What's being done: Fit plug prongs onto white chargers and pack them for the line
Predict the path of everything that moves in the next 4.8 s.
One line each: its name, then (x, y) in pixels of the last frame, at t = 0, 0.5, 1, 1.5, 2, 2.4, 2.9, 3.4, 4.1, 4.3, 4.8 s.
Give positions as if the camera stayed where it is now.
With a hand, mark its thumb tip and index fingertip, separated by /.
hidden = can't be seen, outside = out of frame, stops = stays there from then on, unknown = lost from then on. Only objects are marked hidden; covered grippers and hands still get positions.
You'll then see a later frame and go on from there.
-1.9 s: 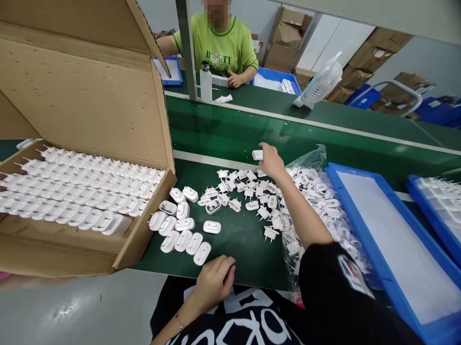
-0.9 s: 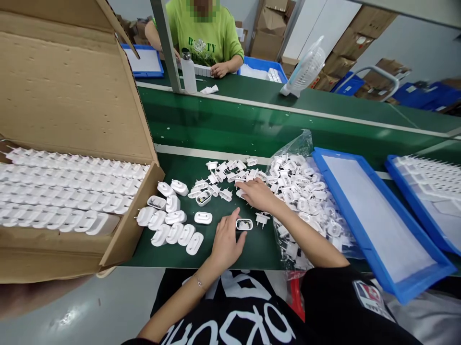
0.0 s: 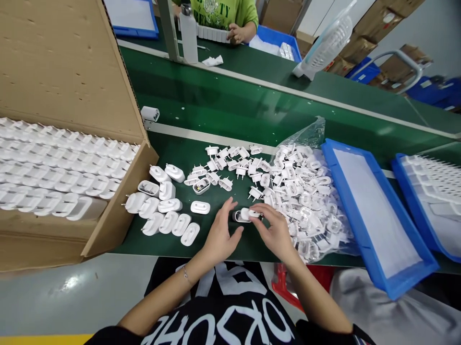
white charger body: (241, 217) (237, 217) (236, 219) (236, 219) (236, 218) (234, 217) (233, 218) (234, 219) (237, 220) (231, 222) (214, 211)
white charger body: (150, 114) (150, 114) (150, 114) (150, 114) (150, 114) (150, 114) (150, 114) (150, 114) (150, 114) (248, 134) (265, 211)
white plug prong cap: (249, 214) (255, 213) (238, 216) (238, 217) (238, 217) (242, 210) (235, 216) (236, 219) hidden hidden hidden
left hand: (240, 227)/(232, 199) (240, 227)/(230, 200) (236, 224)/(230, 200) (235, 224)/(238, 212) (233, 227)/(235, 206) (231, 225)/(232, 204) (231, 226)/(232, 205) (234, 228)/(235, 208) (232, 229)/(236, 218) (230, 243)/(232, 230) (241, 225)/(241, 206)
right hand: (255, 215)/(251, 211) (259, 215)/(255, 211) (243, 217)/(235, 215) (242, 219)/(236, 218) (242, 218)/(236, 215) (242, 210)/(244, 211) (240, 220)/(233, 214) (242, 222)/(236, 217) (256, 150)/(252, 133) (249, 139)/(248, 127) (263, 220)/(258, 205)

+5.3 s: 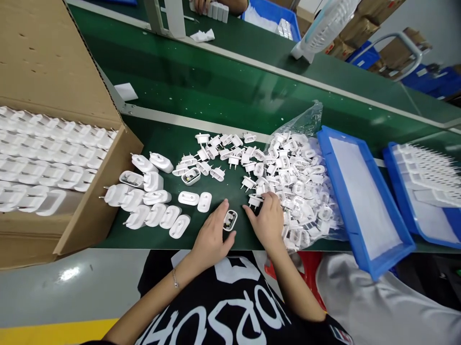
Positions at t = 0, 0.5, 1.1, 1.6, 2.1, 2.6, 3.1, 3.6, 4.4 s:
white charger body: (230, 220) (229, 221) (227, 224) (226, 227) (197, 206) stops
white charger body: (126, 92) (126, 92) (126, 92) (126, 92) (178, 106) (215, 174) (226, 218) (224, 218) (234, 225)
white plug prong cap: (255, 200) (256, 210) (229, 222) hidden hidden hidden hidden hidden hidden
white plug prong cap: hidden hidden hidden hidden hidden hidden (252, 193) (245, 208) (239, 226)
left hand: (232, 231)/(229, 203) (226, 228)/(225, 207) (228, 231)/(230, 214) (222, 233)/(225, 224) (225, 255)/(238, 246) (222, 219)/(217, 191) (225, 221)/(234, 212) (228, 224)/(227, 214) (233, 230)/(236, 222)
right hand: (249, 204)/(261, 195) (256, 213)/(257, 206) (231, 225)/(226, 223) (243, 224)/(232, 211) (191, 117)/(178, 103) (238, 185)/(218, 176) (252, 197)/(253, 191) (248, 209)/(249, 205) (243, 228)/(236, 223)

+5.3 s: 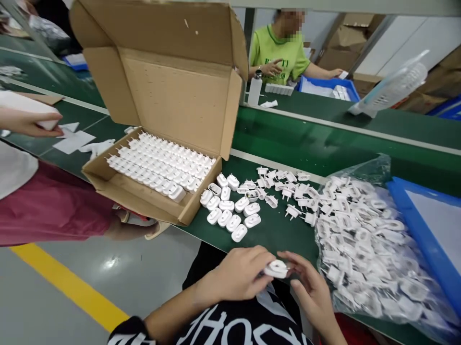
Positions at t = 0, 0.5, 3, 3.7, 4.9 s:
white charger body: (275, 269) (179, 194) hidden hidden hidden
bunch of white chargers: hidden hidden (179, 211) (228, 240) (103, 179)
left hand: (269, 277)/(274, 265) (180, 199)/(175, 198) (174, 261)/(172, 247) (227, 240)/(219, 220) (108, 182)/(112, 181)
right hand: (290, 273)/(285, 253) (249, 237)/(255, 215) (161, 196)/(150, 149) (233, 274)/(226, 226) (130, 187)/(117, 170)

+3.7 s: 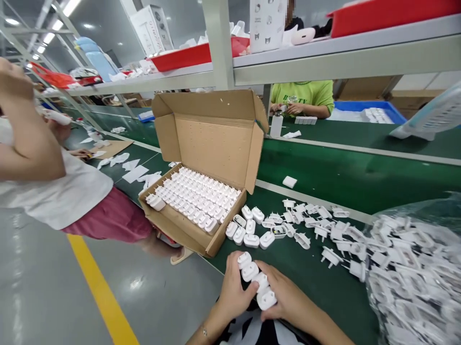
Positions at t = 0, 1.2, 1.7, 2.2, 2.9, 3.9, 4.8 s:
white charger body: (290, 182) (290, 182) (290, 182) (343, 196) (310, 257) hidden (308, 259)
white plug prong cap: hidden hidden hidden hidden (331, 228) (323, 279) (309, 256)
bunch of white chargers: (256, 281) (154, 206) hidden hidden hidden hidden hidden
left hand: (254, 279)/(245, 255) (155, 207)/(158, 206) unknown
right hand: (262, 325)/(253, 262) (170, 212)/(163, 198) (220, 195)/(233, 192) (341, 207)/(337, 196) (329, 230)/(336, 228) (329, 286)/(325, 274) (316, 258)/(308, 255)

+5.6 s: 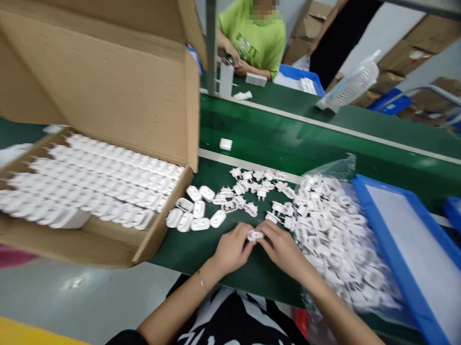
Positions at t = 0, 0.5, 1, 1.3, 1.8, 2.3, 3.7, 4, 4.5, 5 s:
white charger body: (254, 236) (46, 238) (81, 221) stops
white charger body: (225, 144) (225, 144) (243, 147) (244, 174) (246, 239) (238, 235) (197, 239) stops
white charger body: (229, 206) (229, 206) (229, 206) (229, 206) (229, 206) (229, 206) (228, 207) (245, 233) stops
white plug prong cap: hidden hidden (250, 207) (250, 207) (245, 212) (251, 230) hidden hidden hidden hidden
white plug prong cap: hidden hidden hidden hidden hidden hidden hidden (237, 201) (241, 209) (250, 232)
left hand: (253, 242)/(254, 235) (57, 239)/(30, 240) (99, 246)/(85, 240) (232, 254)/(234, 235) (244, 245)/(245, 227) (238, 243)/(237, 224) (207, 257)/(202, 252) (241, 249)/(238, 228) (241, 246)/(239, 230) (242, 242)/(237, 219)
right hand: (258, 238)/(252, 236) (256, 208)/(252, 197) (245, 156)/(239, 148) (255, 237)/(239, 232) (250, 213)/(247, 208) (255, 230)/(251, 228) (235, 216)/(224, 208) (253, 203)/(243, 202) (243, 211)/(244, 208) (255, 233)/(251, 229)

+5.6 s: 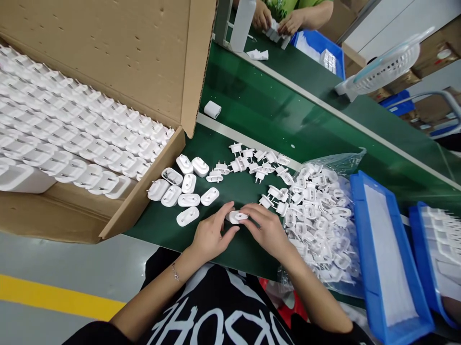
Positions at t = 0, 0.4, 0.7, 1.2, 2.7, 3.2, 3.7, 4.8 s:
white charger body: (187, 217) (187, 217) (187, 217) (187, 217) (187, 217) (187, 217) (187, 217) outside
white charger body: (236, 218) (237, 217) (219, 219) (196, 218) (196, 218) (196, 218) (196, 218) (52, 284)
white charger body: (212, 109) (212, 109) (212, 109) (238, 122) (238, 226) (239, 227) (239, 229) (95, 269)
left hand: (234, 225)/(234, 205) (235, 220)/(237, 214) (223, 250)/(233, 245) (221, 234)/(230, 218) (231, 230)/(234, 207) (230, 231)/(236, 210) (234, 232)/(241, 223) (110, 273)/outside
right hand: (243, 219)/(237, 215) (244, 220)/(236, 212) (228, 225)/(221, 212) (240, 127)/(241, 115) (243, 226)/(234, 220) (243, 228)/(234, 223) (242, 231)/(236, 223) (158, 292)/(147, 262)

